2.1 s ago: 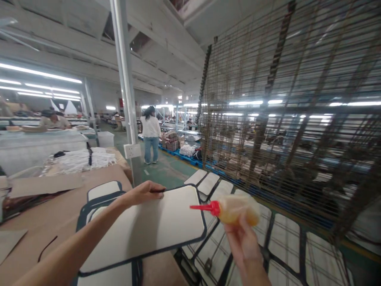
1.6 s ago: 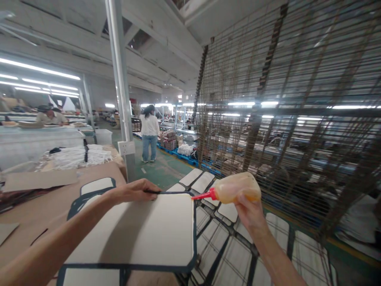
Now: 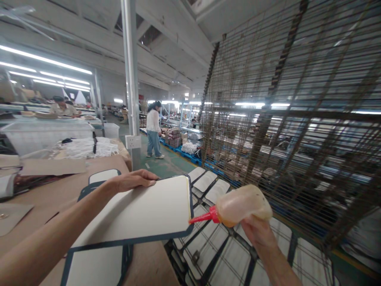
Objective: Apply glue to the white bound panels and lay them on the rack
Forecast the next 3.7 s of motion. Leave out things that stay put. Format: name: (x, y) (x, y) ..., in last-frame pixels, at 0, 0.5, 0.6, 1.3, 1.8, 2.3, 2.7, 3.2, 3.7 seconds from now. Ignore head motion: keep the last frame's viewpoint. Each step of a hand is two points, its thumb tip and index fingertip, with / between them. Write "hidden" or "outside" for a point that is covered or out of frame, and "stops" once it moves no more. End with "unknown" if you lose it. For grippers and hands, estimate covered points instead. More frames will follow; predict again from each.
glue bottle with red nozzle: (239, 207) (243, 207) (243, 207) (236, 202) (234, 203) (228, 204) (226, 208) (227, 212) (221, 216)
white panel with dark binding: (142, 211) (144, 215) (144, 215) (148, 217) (150, 218) (151, 219) (154, 221) (158, 220) (159, 219)
left hand: (157, 184)/(162, 190) (158, 186)/(164, 188) (159, 187)/(165, 188) (159, 189)/(164, 191) (158, 190)/(162, 192) (160, 189)/(164, 190) (164, 186)/(166, 189) (168, 184)/(169, 185) (169, 182)/(166, 182)
right hand: (244, 212)/(242, 188) (245, 211)/(252, 194) (245, 210)/(252, 196) (237, 206)/(247, 192) (233, 206)/(245, 194) (228, 207)/(239, 195) (226, 211)/(235, 196) (228, 215)/(236, 200) (223, 219)/(229, 204)

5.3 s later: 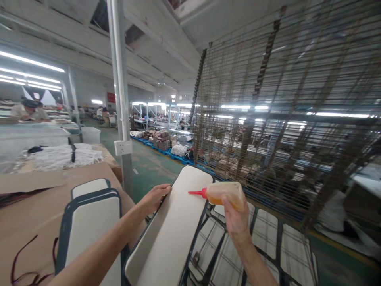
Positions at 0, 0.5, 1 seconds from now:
glue bottle with red nozzle: (224, 195) (217, 206) (209, 218)
white panel with dark binding: (173, 226) (173, 218) (176, 214)
left hand: (177, 189)/(177, 191) (175, 198)/(180, 187) (176, 192)/(181, 184)

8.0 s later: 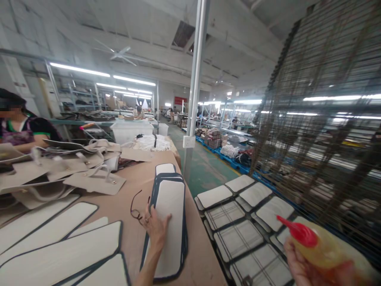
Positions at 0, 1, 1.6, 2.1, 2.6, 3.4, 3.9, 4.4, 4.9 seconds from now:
glue bottle with red nozzle: (327, 253) (305, 237) outside outside outside outside outside outside outside
white panel with dark binding: (167, 226) (169, 238) (212, 243) (234, 267) (229, 270) (213, 252) (213, 245) (210, 235) (210, 231)
left hand: (166, 212)/(153, 205) (172, 214)/(162, 204) (249, 239)/(256, 238) (289, 285)/outside (284, 280)/(282, 274) (250, 226)/(240, 229) (248, 215)/(240, 219) (241, 207)/(236, 211) (230, 198)/(226, 202)
right hand: (331, 252)/(310, 237) (318, 235)/(303, 226) outside outside outside outside outside outside outside

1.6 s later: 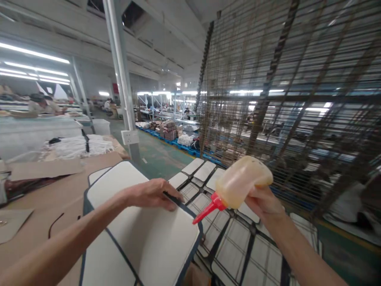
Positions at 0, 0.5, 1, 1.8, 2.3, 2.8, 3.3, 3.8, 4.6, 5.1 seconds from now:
glue bottle with red nozzle: (240, 183) (254, 192) (259, 197) (251, 194) (249, 200) (249, 202) (251, 202) (252, 200) (236, 192) (228, 194)
white panel with dark binding: (143, 230) (154, 241) (146, 246) (141, 239) (144, 232) (143, 224) (146, 220) (151, 222) (152, 226) (150, 227)
left hand: (176, 210)/(185, 207) (192, 230)/(201, 228) (187, 228)/(193, 224) (175, 200)/(172, 206) (174, 192)/(173, 197) (171, 187)/(170, 192) (164, 183)/(163, 188) (163, 184)/(162, 188) (158, 187)/(155, 192) (156, 185)/(154, 190)
right hand: (247, 189)/(247, 172) (262, 200)/(254, 177) (268, 203)/(256, 170) (256, 199)/(257, 174) (254, 205)/(249, 178) (251, 209)/(250, 185) (253, 208)/(254, 186) (252, 204)/(260, 185) (238, 194)/(244, 183) (229, 195)/(232, 183)

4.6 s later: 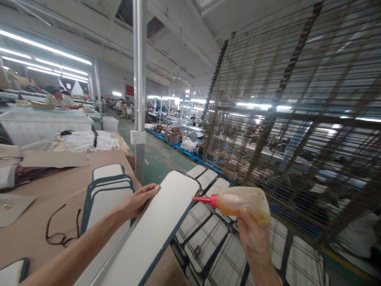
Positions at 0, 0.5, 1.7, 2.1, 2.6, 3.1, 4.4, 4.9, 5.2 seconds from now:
glue bottle with red nozzle: (240, 204) (231, 205) (227, 217) (225, 223) (217, 227) (212, 229) (217, 236) (232, 217) (209, 219)
white panel with dark binding: (152, 228) (149, 229) (153, 226) (153, 223) (149, 215) (146, 207) (161, 193) hidden hidden
left hand: (161, 189)/(157, 194) (160, 187)/(157, 192) (167, 175)/(163, 178) (166, 172)/(163, 177) (161, 169)/(157, 174) (151, 168)/(151, 171) (146, 170)/(151, 171) unknown
right hand: (242, 206)/(248, 195) (233, 206)/(237, 194) (228, 220)/(232, 197) (227, 229)/(229, 205) (219, 235)/(224, 210) (212, 237)/(219, 213) (211, 242)/(229, 229) (233, 221)/(235, 211) (218, 223)/(212, 218)

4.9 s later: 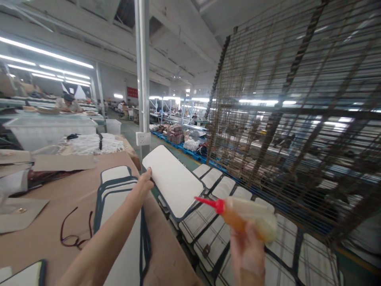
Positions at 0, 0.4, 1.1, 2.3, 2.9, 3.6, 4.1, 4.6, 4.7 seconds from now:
glue bottle with red nozzle: (246, 218) (221, 220) (222, 203) (288, 208) (291, 211) (288, 220) (282, 219) (273, 214) (270, 214)
white panel with dark binding: hidden hidden (207, 189) (181, 206) (179, 213) (173, 212) (170, 214) (172, 218) (172, 219)
right hand: (248, 222)/(249, 212) (231, 224)/(223, 219) (229, 203)/(225, 200) (295, 210)/(294, 200) (298, 219)/(294, 198) (293, 228)/(291, 202) (282, 222)/(289, 205) (272, 216)/(284, 204) (270, 216)/(282, 204)

